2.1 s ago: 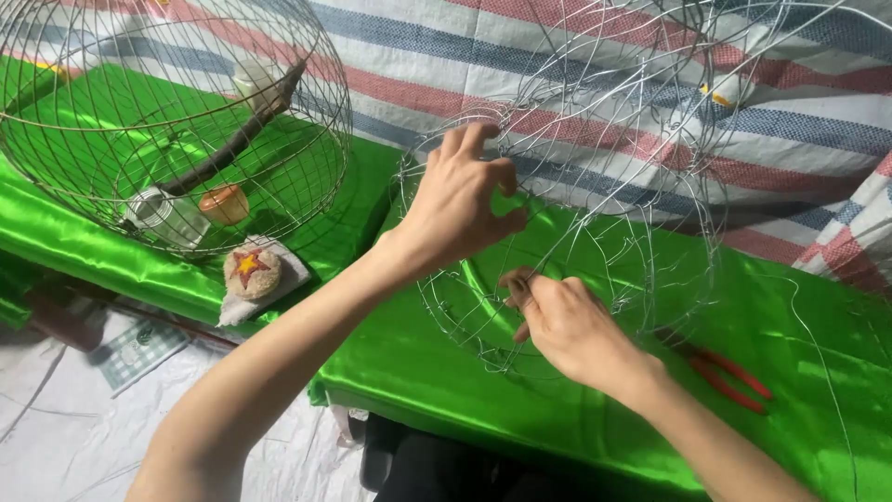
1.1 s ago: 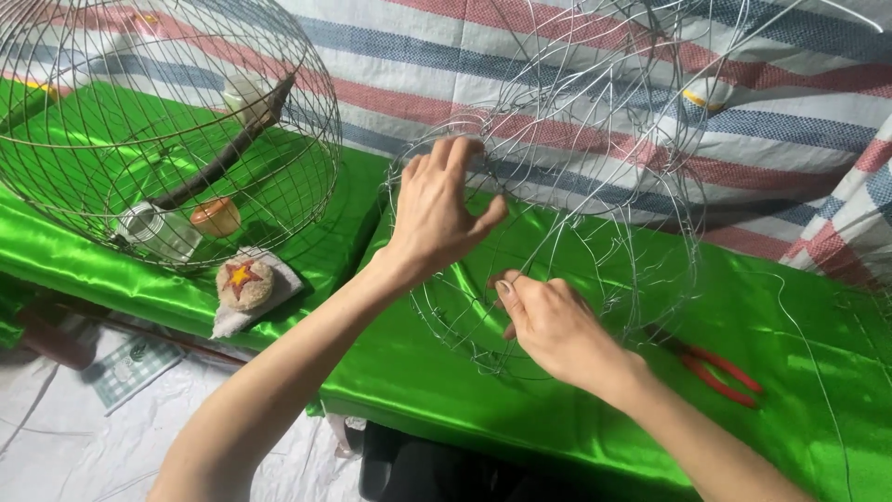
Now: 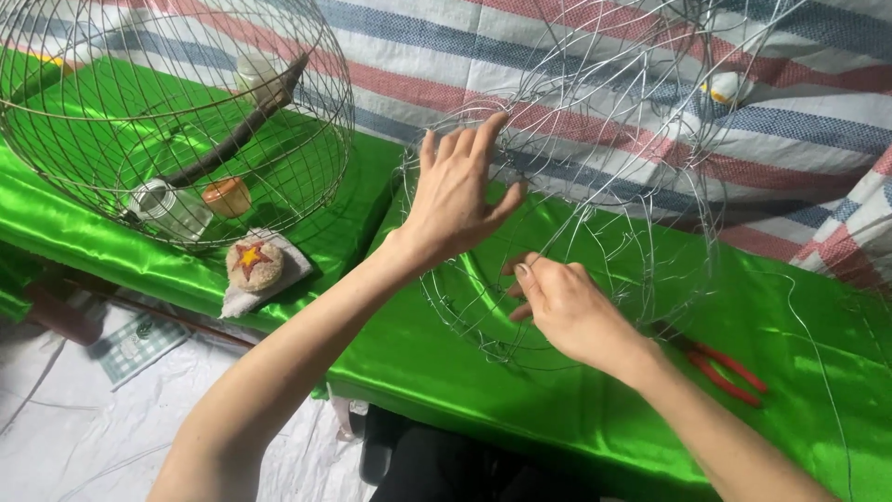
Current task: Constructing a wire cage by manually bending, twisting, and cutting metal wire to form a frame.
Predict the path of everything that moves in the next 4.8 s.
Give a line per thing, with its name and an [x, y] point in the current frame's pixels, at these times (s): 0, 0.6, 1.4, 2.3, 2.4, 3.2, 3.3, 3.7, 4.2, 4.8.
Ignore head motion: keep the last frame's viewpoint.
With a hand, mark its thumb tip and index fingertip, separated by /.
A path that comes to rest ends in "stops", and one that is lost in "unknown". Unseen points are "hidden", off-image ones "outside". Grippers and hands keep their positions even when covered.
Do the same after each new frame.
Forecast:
unfinished silver wire cage frame: [574, 176] [574, 178] [574, 176] [578, 172] [580, 170] [576, 170] [576, 171] [574, 172] [590, 154] [590, 150]
long silver wire strand: [669, 123] [643, 129] [650, 124] [646, 133] [646, 131] [630, 135] [629, 136] [625, 140] [645, 112] [647, 105]
left hand: [512, 186]/[499, 109] [449, 336]/[454, 338] [456, 316]/[455, 310] [457, 308]/[457, 297] [458, 302]/[462, 298] [450, 306]/[448, 290] [446, 312]/[440, 298] [452, 312]/[459, 301] [479, 290]/[491, 286] [474, 283]/[488, 272]
right hand: [522, 266]/[513, 282] [536, 243]/[522, 259] [540, 238]/[523, 254] [547, 220]/[529, 235] [548, 208]/[531, 224] [544, 220]/[528, 222] [540, 222]/[523, 223] [542, 223]/[520, 222] [595, 176]/[562, 170] [600, 161]/[569, 159]

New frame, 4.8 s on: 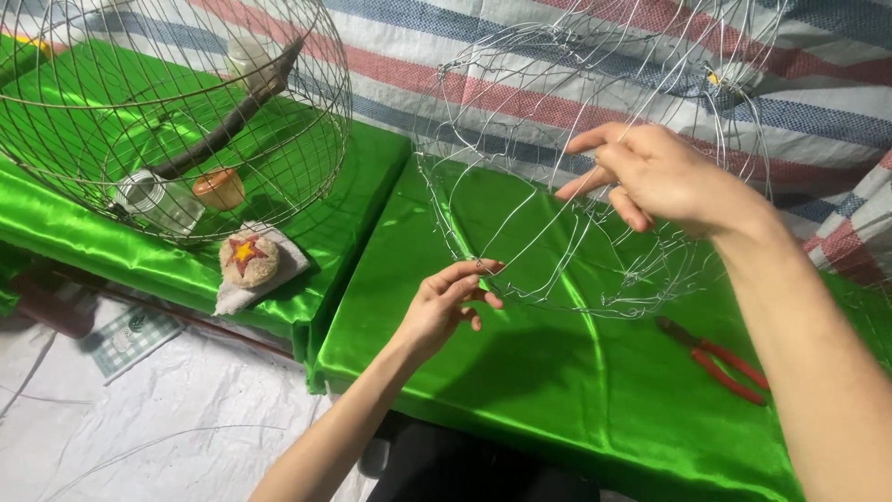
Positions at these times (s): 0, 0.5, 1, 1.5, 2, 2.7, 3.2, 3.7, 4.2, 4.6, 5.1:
unfinished silver wire cage frame: [596, 142] [596, 142] [591, 147] [591, 154] [589, 161] [599, 150] [595, 150] [597, 150] [588, 154] [589, 158] [595, 155]
long silver wire strand: [658, 95] [653, 88] [653, 96] [645, 110] [630, 121] [650, 111] [642, 117] [629, 124] [623, 136] [633, 128] [643, 124]
left hand: [474, 280]/[488, 268] [470, 271]/[492, 265] [458, 284]/[454, 271] [514, 273]/[513, 252] [533, 266]/[529, 260] [557, 236]/[549, 219] [556, 232]/[546, 216] [545, 232]/[545, 215] [549, 251]/[537, 235] [556, 247]/[543, 236] [583, 225]/[568, 214]
right hand: [608, 155]/[574, 152] [603, 155]/[568, 150] [597, 167]/[566, 164] [578, 188]/[555, 183] [575, 205]/[559, 202] [595, 173]/[586, 170] [591, 190]/[601, 151] [529, 314]/[527, 288] [511, 333]/[504, 316] [510, 302]/[501, 305] [525, 291]/[522, 303]

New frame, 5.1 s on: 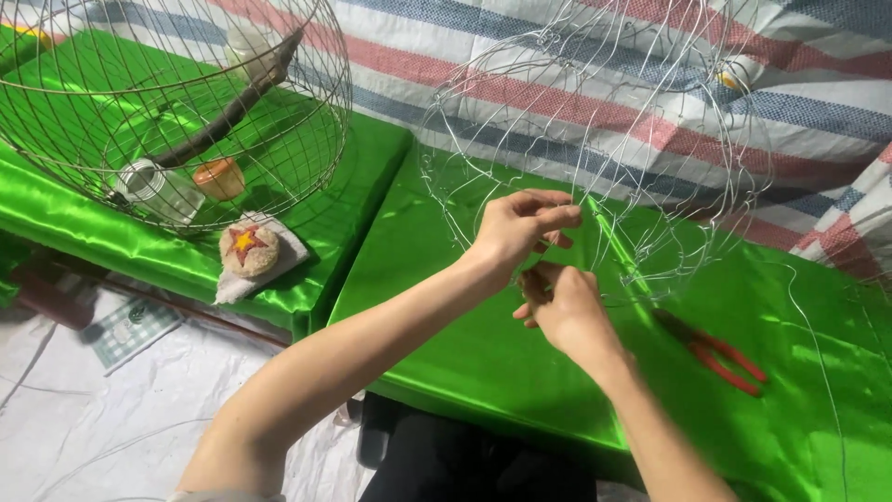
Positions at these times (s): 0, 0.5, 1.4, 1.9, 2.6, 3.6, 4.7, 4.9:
long silver wire strand: [644, 112] [646, 111] [685, 129] [686, 126] [679, 133] [687, 145] [736, 306] [732, 343]
left hand: [584, 211]/[569, 202] [587, 217]/[569, 200] [492, 222]/[505, 216] [524, 252]/[542, 253] [514, 266]/[530, 265] [509, 275]/[522, 277] [497, 280]/[519, 278] [501, 284]/[523, 271]
right hand: [526, 278]/[523, 290] [533, 276]/[526, 285] [567, 249]/[556, 258] [582, 233]/[568, 246] [566, 245]/[555, 257] [561, 250]/[539, 258] [558, 324]/[541, 319] [560, 323]/[543, 314]

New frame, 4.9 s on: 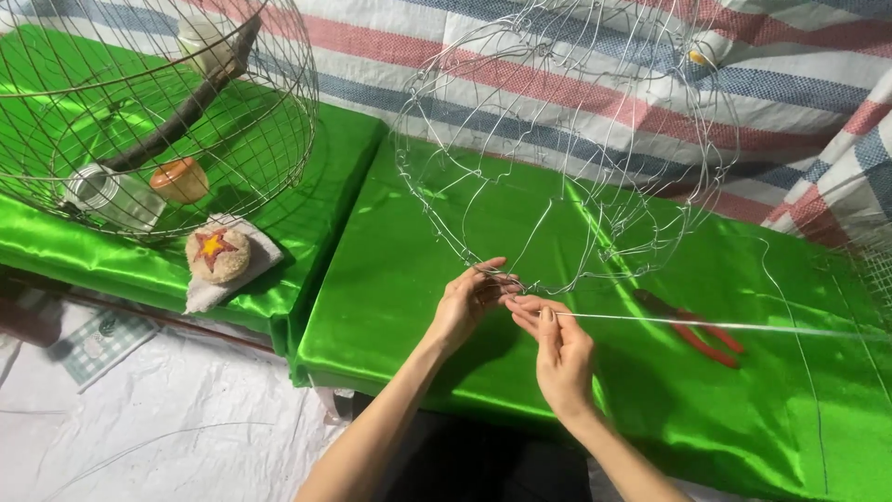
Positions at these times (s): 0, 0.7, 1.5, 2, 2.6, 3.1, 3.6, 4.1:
unfinished silver wire cage frame: [566, 142] [566, 146] [567, 140] [560, 124] [542, 130] [548, 130] stops
long silver wire strand: [711, 325] [706, 314] [717, 283] [535, 344] [407, 386] [409, 379] [417, 378] [426, 374]
red-handled pliers: [690, 328] [690, 328] [690, 328] [690, 328] [690, 328] [672, 314] stops
left hand: [482, 276]/[503, 261] [484, 289]/[502, 257] [485, 271]/[497, 261] [478, 260]/[487, 256] [473, 270]/[481, 266] [473, 271]/[483, 264] stops
right hand: [542, 313]/[525, 305] [532, 308]/[518, 298] [530, 279]/[511, 293] [459, 264]/[454, 272] [560, 399]/[553, 357] [678, 327]/[686, 318] [684, 343]/[686, 311] [684, 329]/[692, 326]

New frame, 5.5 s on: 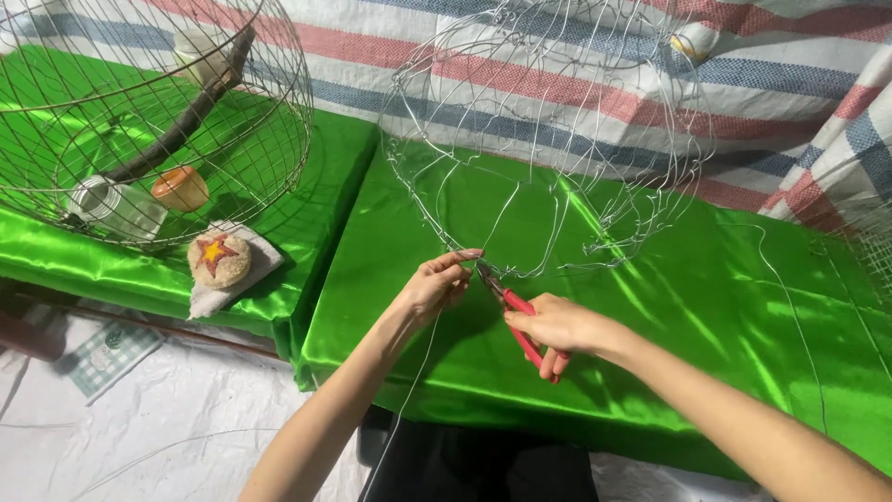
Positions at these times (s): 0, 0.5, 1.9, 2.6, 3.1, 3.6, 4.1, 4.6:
left hand: [467, 272]/[477, 250] [470, 274]/[478, 250] [467, 276]/[473, 252] [464, 277]/[470, 256] [464, 279]/[472, 259] [462, 280]/[469, 257] [461, 279]/[467, 256] [459, 282]/[464, 263]
right hand: [511, 318]/[525, 336] [518, 314]/[532, 337] [519, 307]/[538, 325] [514, 310]/[532, 330] [509, 311]/[522, 328] [503, 307]/[516, 321] [506, 313]/[518, 328] [500, 319]/[510, 331]

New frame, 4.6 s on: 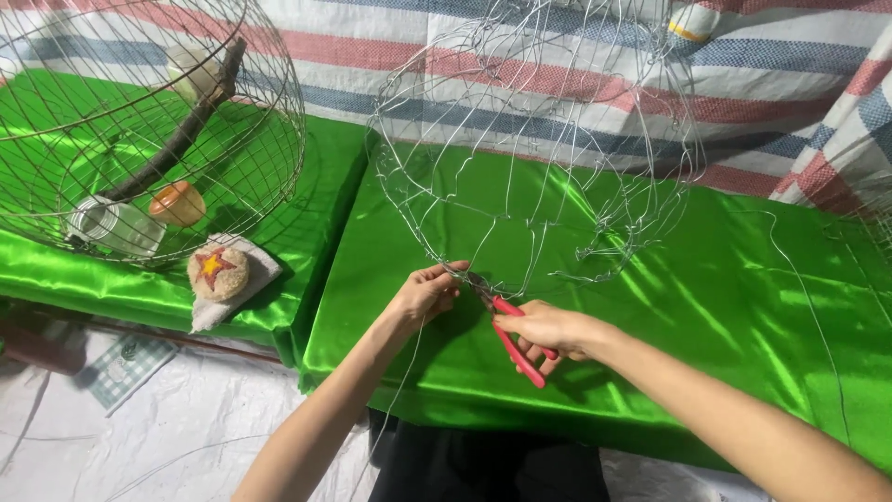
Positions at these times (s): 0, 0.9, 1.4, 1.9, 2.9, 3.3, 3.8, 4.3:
left hand: [458, 283]/[463, 264] [456, 282]/[464, 266] [455, 282]/[463, 267] [452, 282]/[464, 269] [453, 279]/[463, 263] [452, 282]/[464, 270] [427, 291]/[448, 281] [443, 286]/[449, 278]

